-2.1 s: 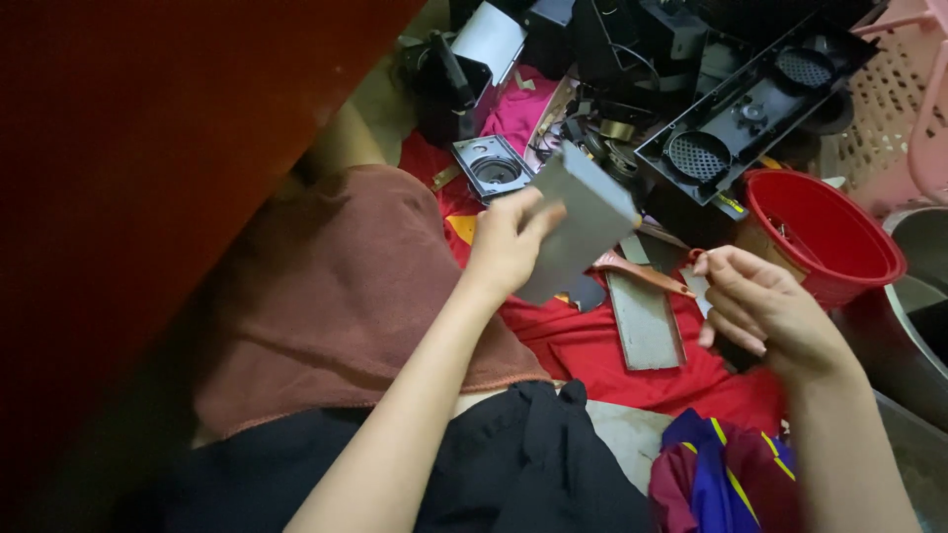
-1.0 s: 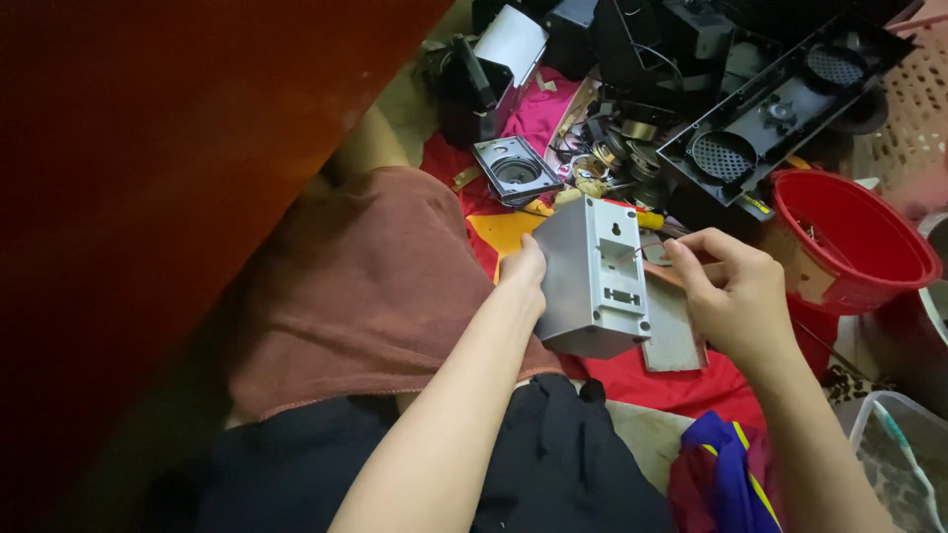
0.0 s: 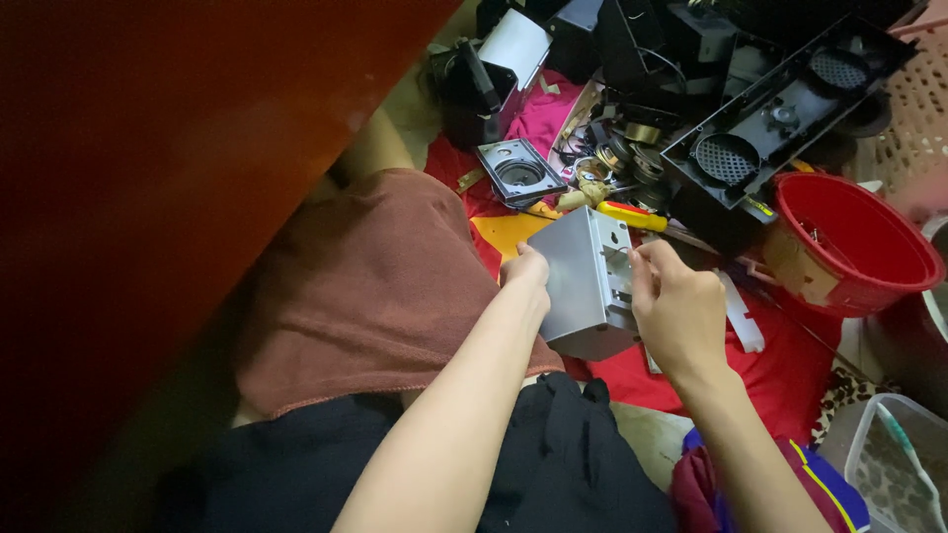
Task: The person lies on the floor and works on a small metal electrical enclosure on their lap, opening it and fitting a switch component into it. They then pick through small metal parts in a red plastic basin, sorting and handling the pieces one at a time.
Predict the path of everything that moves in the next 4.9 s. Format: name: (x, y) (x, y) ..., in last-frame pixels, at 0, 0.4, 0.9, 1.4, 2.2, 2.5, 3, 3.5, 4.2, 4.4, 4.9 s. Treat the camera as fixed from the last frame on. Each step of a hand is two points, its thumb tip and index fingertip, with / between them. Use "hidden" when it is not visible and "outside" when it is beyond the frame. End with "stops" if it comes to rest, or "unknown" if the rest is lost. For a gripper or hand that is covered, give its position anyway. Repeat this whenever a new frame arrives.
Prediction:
grey speaker enclosure: (585, 283) (583, 279) (585, 280) (586, 284) (586, 289) (583, 297) (597, 304) (571, 297) (548, 299) stops
black speaker terminal with wires: hidden hidden hidden hidden hidden (674, 345) (676, 337) (663, 337) (669, 352) (665, 350) (630, 300)
left hand: (531, 240)/(519, 275) (510, 252)/(524, 274) (513, 249)/(530, 272) (537, 244)/(526, 275) (537, 238)/(527, 273) (539, 242)/(528, 275) (593, 250)/(576, 229) (629, 347)/(621, 224) (613, 267)/(613, 265) (619, 268)/(614, 270) (578, 224)/(573, 246)
right hand: (634, 258)/(637, 262) (638, 272)/(638, 271) (646, 260)/(641, 261) (641, 254)/(642, 255) (626, 274)/(621, 275) (644, 233)/(631, 266) (685, 213)/(643, 267) (627, 229)/(623, 266) (646, 227)/(621, 267) (658, 219)/(623, 262) (642, 255)/(612, 269)

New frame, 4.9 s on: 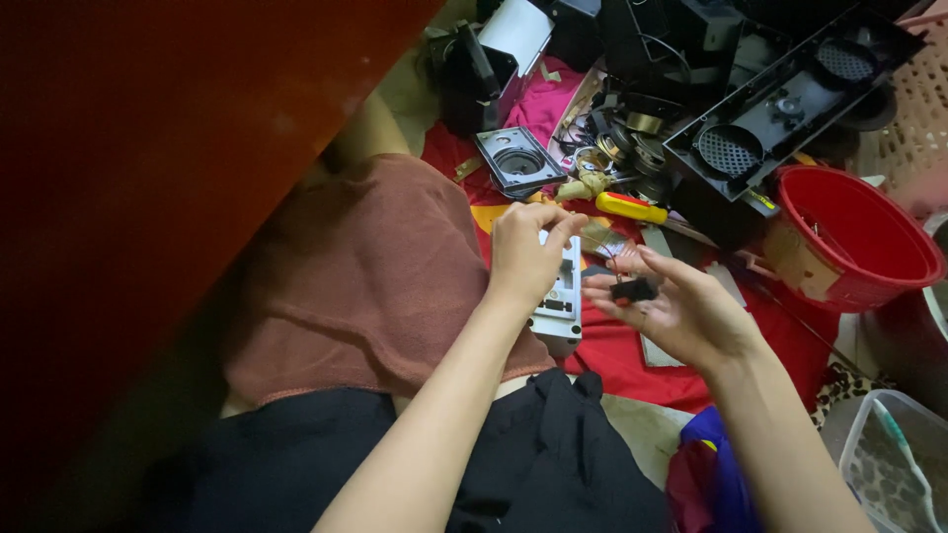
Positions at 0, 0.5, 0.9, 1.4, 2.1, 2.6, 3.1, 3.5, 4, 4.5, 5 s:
left hand: (582, 212)/(576, 234) (553, 257)/(555, 264) (552, 271)/(551, 255) (549, 290)/(557, 264) (548, 228)/(553, 221) (571, 256)/(563, 245) (561, 248)/(565, 249) (556, 239)/(565, 239) (555, 274)/(550, 265) (547, 271)/(550, 260) (560, 268)/(560, 264)
right hand: (646, 244)/(615, 258) (657, 233)/(635, 265) (655, 237)/(642, 271) (632, 243)/(645, 257) (603, 291)/(657, 235) (603, 292)/(657, 241) (605, 291)/(662, 241) (606, 288)/(662, 238) (608, 287)/(664, 237) (604, 289)/(663, 237) (615, 298)/(672, 251)

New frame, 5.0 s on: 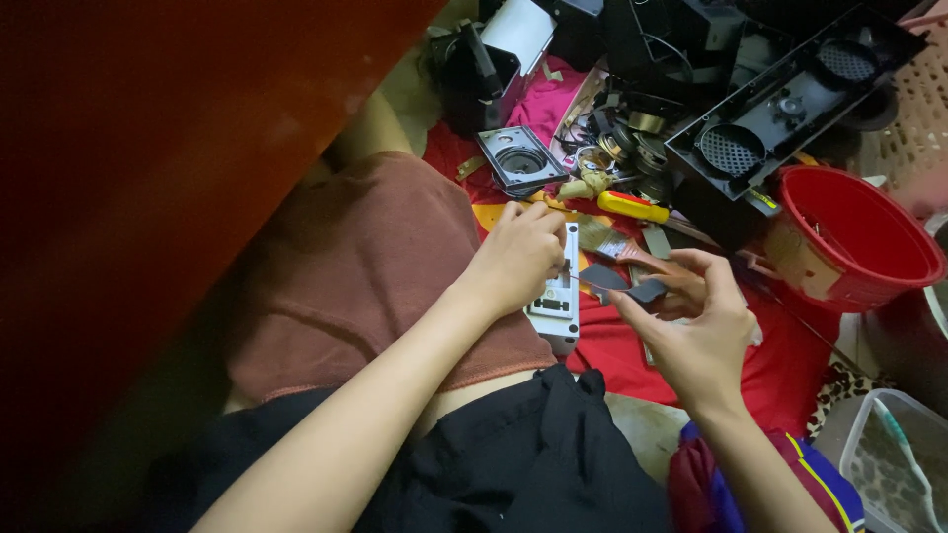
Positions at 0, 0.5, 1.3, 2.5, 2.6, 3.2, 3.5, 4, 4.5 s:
grey speaker enclosure: (551, 290) (551, 290) (551, 290) (547, 286) (548, 286) (547, 286) (545, 287) (552, 285) (572, 275)
black speaker terminal with wires: (646, 290) (643, 291) (620, 278) (563, 265) (564, 266) (573, 270) (555, 265) (563, 263) (571, 260)
left hand: (563, 269)/(562, 265) (563, 274)/(561, 268) (574, 278)/(577, 275) (526, 226)/(522, 211) (526, 227)/(522, 212) (526, 228)/(521, 214) (524, 231)/(519, 219) (596, 247)/(527, 242) (602, 275)/(548, 261)
right hand: (617, 300)/(675, 252) (617, 294)/(673, 250) (589, 289)/(646, 242) (553, 267)/(584, 269) (553, 267)/(584, 266) (548, 278)/(579, 254) (533, 264)/(567, 238) (625, 237)/(628, 267) (635, 276)/(618, 275)

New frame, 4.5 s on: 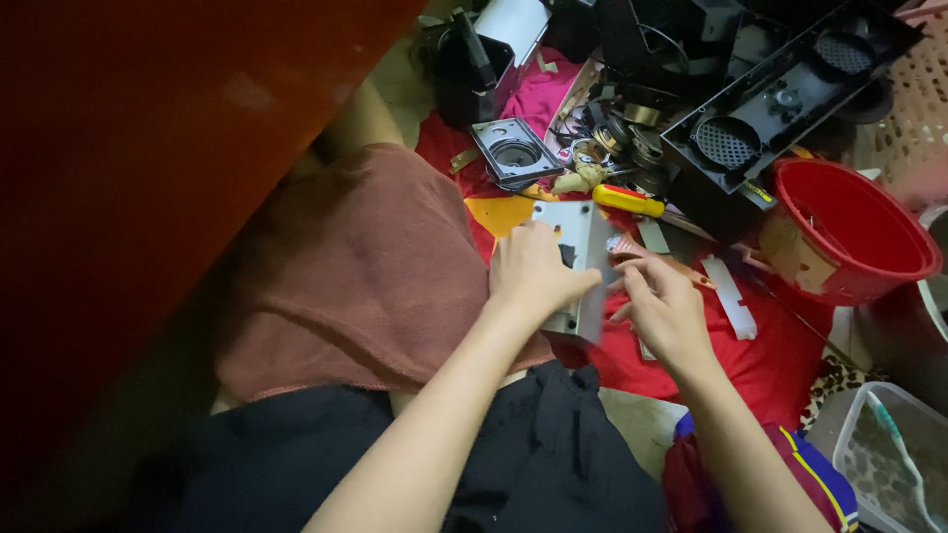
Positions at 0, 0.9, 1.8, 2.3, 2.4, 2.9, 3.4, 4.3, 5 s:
grey speaker enclosure: (569, 269) (617, 248) (620, 238) (603, 235) (597, 234) (578, 221) (551, 211) (555, 228) (575, 239)
black speaker terminal with wires: (567, 255) (571, 225) (553, 232) (537, 237) hidden hidden hidden hidden hidden
left hand: (599, 270)/(544, 255) (571, 196)/(579, 208) (552, 205)/(567, 217) (535, 202)/(548, 212) (531, 199)/(548, 220) (543, 157)/(550, 186) (552, 180)/(565, 191) (581, 173)/(545, 204) (575, 179)/(569, 198)
right hand: (630, 271)/(613, 270) (641, 243)/(632, 245) (585, 226)/(656, 184) (572, 226)/(651, 178) (562, 221)/(644, 171) (541, 243)/(623, 162) (510, 248)/(589, 155) (610, 219)/(608, 211) (564, 241)/(579, 258)

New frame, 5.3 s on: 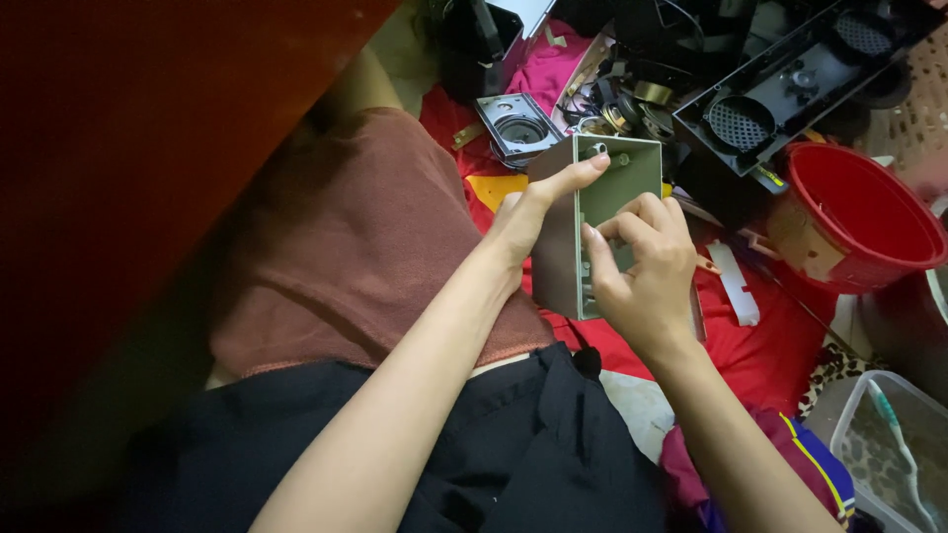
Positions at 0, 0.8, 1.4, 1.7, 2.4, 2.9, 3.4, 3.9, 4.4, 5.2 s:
grey speaker enclosure: (595, 225) (619, 246) (634, 215) (631, 205) (639, 200) (652, 190) (645, 198) (643, 216) (649, 208) (638, 211)
black speaker terminal with wires: hidden hidden hidden hidden (608, 203) (622, 199) (636, 189) (624, 208) (617, 206) (607, 202)
left hand: (610, 160)/(593, 193) (586, 121)/(559, 171) (618, 197)/(602, 211) (627, 204)/(588, 218) (629, 263)/(581, 195) (630, 257)/(603, 156) (660, 210)/(609, 154) (646, 220)/(605, 171) (641, 219)/(605, 181) (633, 209)/(597, 198)
right hand: (584, 226)/(595, 244) (626, 225)/(624, 231) (658, 185)/(646, 204) (673, 212)/(655, 249) (627, 267)/(624, 275) (632, 261)/(627, 270) (629, 241)/(637, 246) (639, 259)/(637, 260) (681, 211)/(680, 224) (743, 189)/(678, 209)

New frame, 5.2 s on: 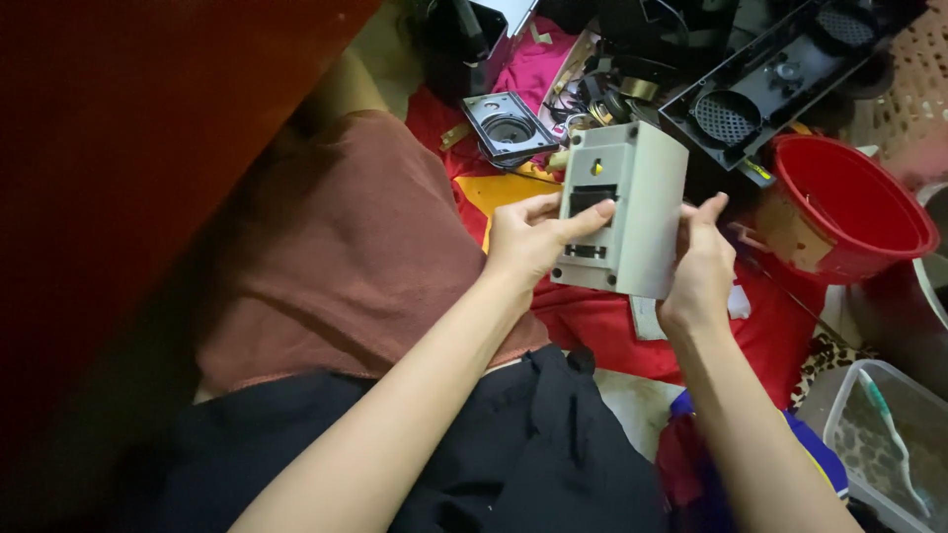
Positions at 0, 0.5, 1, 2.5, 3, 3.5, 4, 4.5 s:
grey speaker enclosure: (622, 210) (625, 216) (614, 219) (586, 210) (587, 214) (586, 214) (588, 215) (597, 213)
black speaker terminal with wires: (591, 203) (592, 207) (581, 206) (609, 195) (619, 200) (621, 189) (612, 200) (619, 204)
left hand: (616, 209)/(581, 198) (611, 192)/(578, 201) (593, 191)/(567, 210) (505, 191)/(534, 218) (511, 191)/(539, 223) (512, 192)/(537, 221) (512, 194)/(532, 220) (518, 187)/(544, 209)
right hand: (725, 186)/(662, 207) (700, 194)/(673, 205) (689, 211)/(657, 218) (622, 216)/(637, 165) (616, 219)/(626, 185) (625, 214)/(643, 177) (667, 174)/(652, 151) (632, 193)/(625, 179)

